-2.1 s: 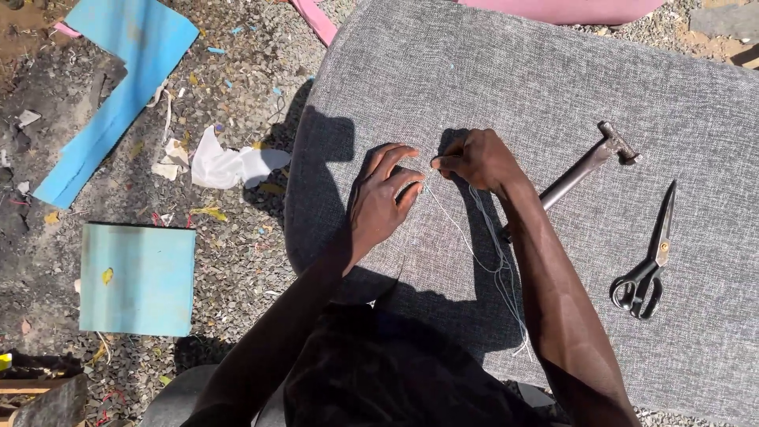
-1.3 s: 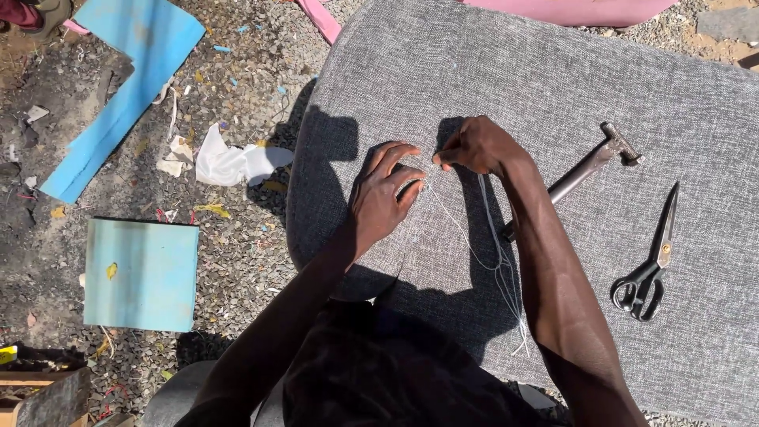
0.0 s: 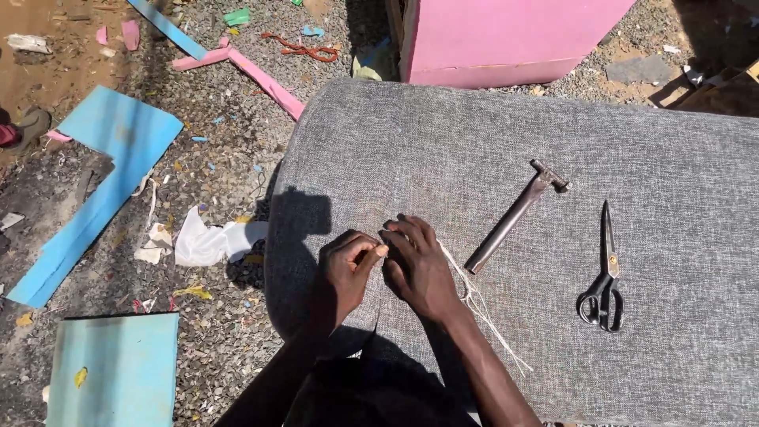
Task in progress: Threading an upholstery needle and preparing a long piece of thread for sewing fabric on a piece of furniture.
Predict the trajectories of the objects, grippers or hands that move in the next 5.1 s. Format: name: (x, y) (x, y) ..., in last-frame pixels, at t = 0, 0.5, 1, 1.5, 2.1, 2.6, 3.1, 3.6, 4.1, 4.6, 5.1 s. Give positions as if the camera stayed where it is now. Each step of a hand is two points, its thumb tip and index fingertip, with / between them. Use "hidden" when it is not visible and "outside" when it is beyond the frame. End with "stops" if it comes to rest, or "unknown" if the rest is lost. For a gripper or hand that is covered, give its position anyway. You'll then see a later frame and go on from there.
curved upholstery needle: (384, 246) (472, 270) (674, 328) (659, 301) (412, 232) (396, 225) (394, 223) (388, 221) (386, 232) (389, 235) (389, 252)
long white thread: (472, 297) (430, 268) (517, 321) (515, 317) (419, 269) (409, 267) (413, 269) (432, 276) (435, 276) (430, 278) (392, 222)
left hand: (382, 248)/(380, 259) (411, 259)/(418, 257) (444, 288)/(416, 290) (428, 287)/(411, 288) (374, 250)/(372, 245) (376, 246)/(377, 245) (378, 248)/(375, 247) (382, 253)/(378, 244) (381, 260)/(381, 242) (379, 265)/(383, 243) (389, 257)/(385, 257)
right hand: (390, 262)/(384, 237) (483, 287)/(470, 277) (684, 348)/(643, 335) (682, 327)/(649, 312) (437, 237)/(428, 232) (419, 227)/(411, 224) (407, 223)/(399, 225) (397, 216)/(393, 217) (383, 230)/(385, 225) (393, 227)/(391, 222) (388, 238)/(390, 216)

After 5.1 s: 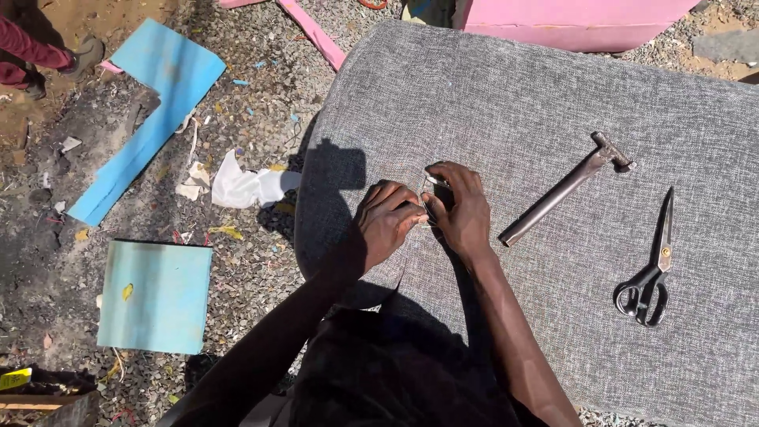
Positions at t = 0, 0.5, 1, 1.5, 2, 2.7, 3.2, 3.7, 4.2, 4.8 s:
curved upholstery needle: (425, 213) (428, 286) (554, 293) (585, 325) (615, 324) (678, 350) (655, 323) (644, 321) (647, 326) (626, 301)
long white thread: (432, 183) (434, 222) (474, 268) (469, 321) (503, 301) (518, 304) (501, 294) (500, 294) (503, 295) (495, 295)
left hand: (424, 218)/(420, 218) (419, 259)/(428, 279) (473, 272)/(455, 258) (460, 320)/(427, 313) (463, 276)/(438, 285) (416, 139)/(407, 132) (428, 189)/(425, 181) (428, 197)/(428, 204) (396, 163)/(401, 166) (473, 217)/(463, 166)
right hand: (426, 199)/(431, 176) (436, 297)/(427, 295) (571, 309)/(548, 312) (611, 340)/(590, 343) (644, 348)/(615, 368) (698, 374)/(666, 382) (679, 347)/(649, 367) (664, 344)/(638, 376) (666, 346)/(640, 379) (642, 320)/(618, 351)

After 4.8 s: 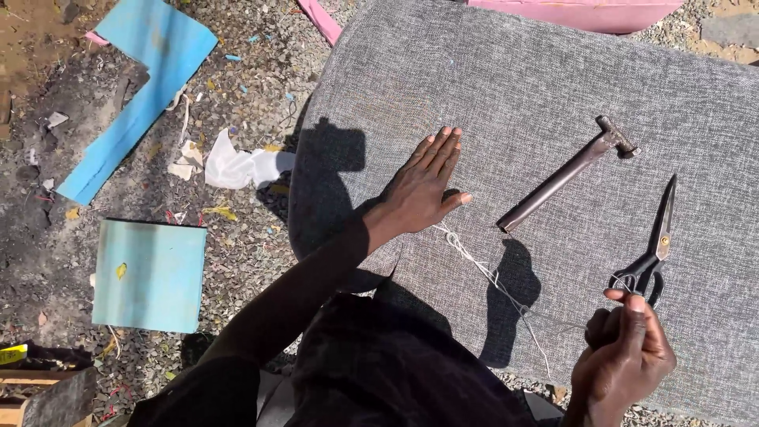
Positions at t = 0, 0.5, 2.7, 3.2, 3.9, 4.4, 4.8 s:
curved upholstery needle: (621, 282) (650, 316) hidden (428, 204) (423, 194) stops
long white thread: (489, 275) (506, 280) (493, 318) (471, 275) (473, 268) (479, 263) (482, 264)
left hand: (468, 196)/(459, 143) (378, 91)/(343, 50) (407, 247)/(383, 208) (408, 237)/(407, 203) (403, 223)/(414, 204) (401, 222)/(412, 204) (409, 227)/(418, 209)
right hand: (637, 301)/(611, 332) (669, 339)/(636, 358) outside/(729, 399) (448, 205)/(439, 204) (440, 190)/(436, 185) (428, 187)/(429, 194) (426, 190)/(430, 196)

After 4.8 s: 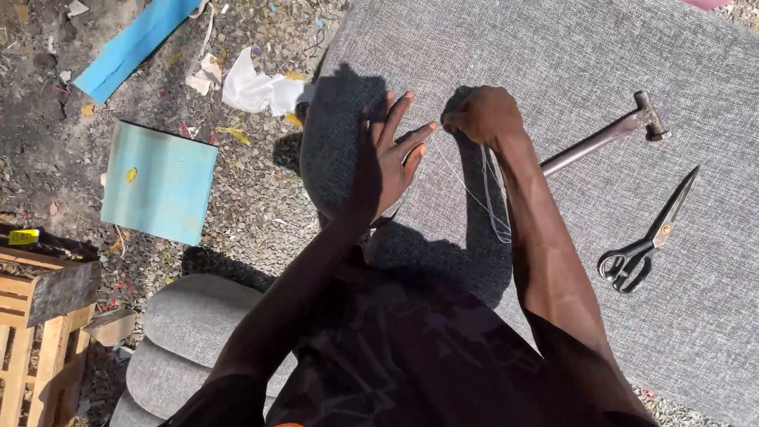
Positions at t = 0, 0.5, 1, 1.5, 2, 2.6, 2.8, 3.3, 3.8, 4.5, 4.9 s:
curved upholstery needle: (441, 125) (434, 140) (434, 127) (431, 129) (426, 157) (554, 205) (604, 223) (682, 254) (642, 217) (595, 173) (449, 136)
long white thread: (491, 204) (486, 202) (472, 189) (509, 191) (496, 195) (475, 192) (490, 195) (531, 230) (536, 255) (487, 243) (507, 221)
left hand: (428, 148)/(441, 131) (424, 141)/(433, 124) (428, 140)/(435, 127) (434, 153)/(437, 132) (424, 155)/(425, 161) (436, 154)/(430, 138) (432, 147)/(432, 140) (404, 104)/(403, 109) (483, 210)/(455, 208) (464, 195)/(434, 206) (461, 192)/(434, 207)
right hand: (450, 119)/(453, 127) (444, 136)/(450, 146) (441, 118)/(441, 114) (446, 115)/(443, 116) (440, 173)/(429, 153) (564, 224)/(543, 215) (612, 245)/(591, 235) (688, 288)/(654, 281) outside/(748, 415) (610, 206)/(603, 181) (475, 142)/(464, 135)

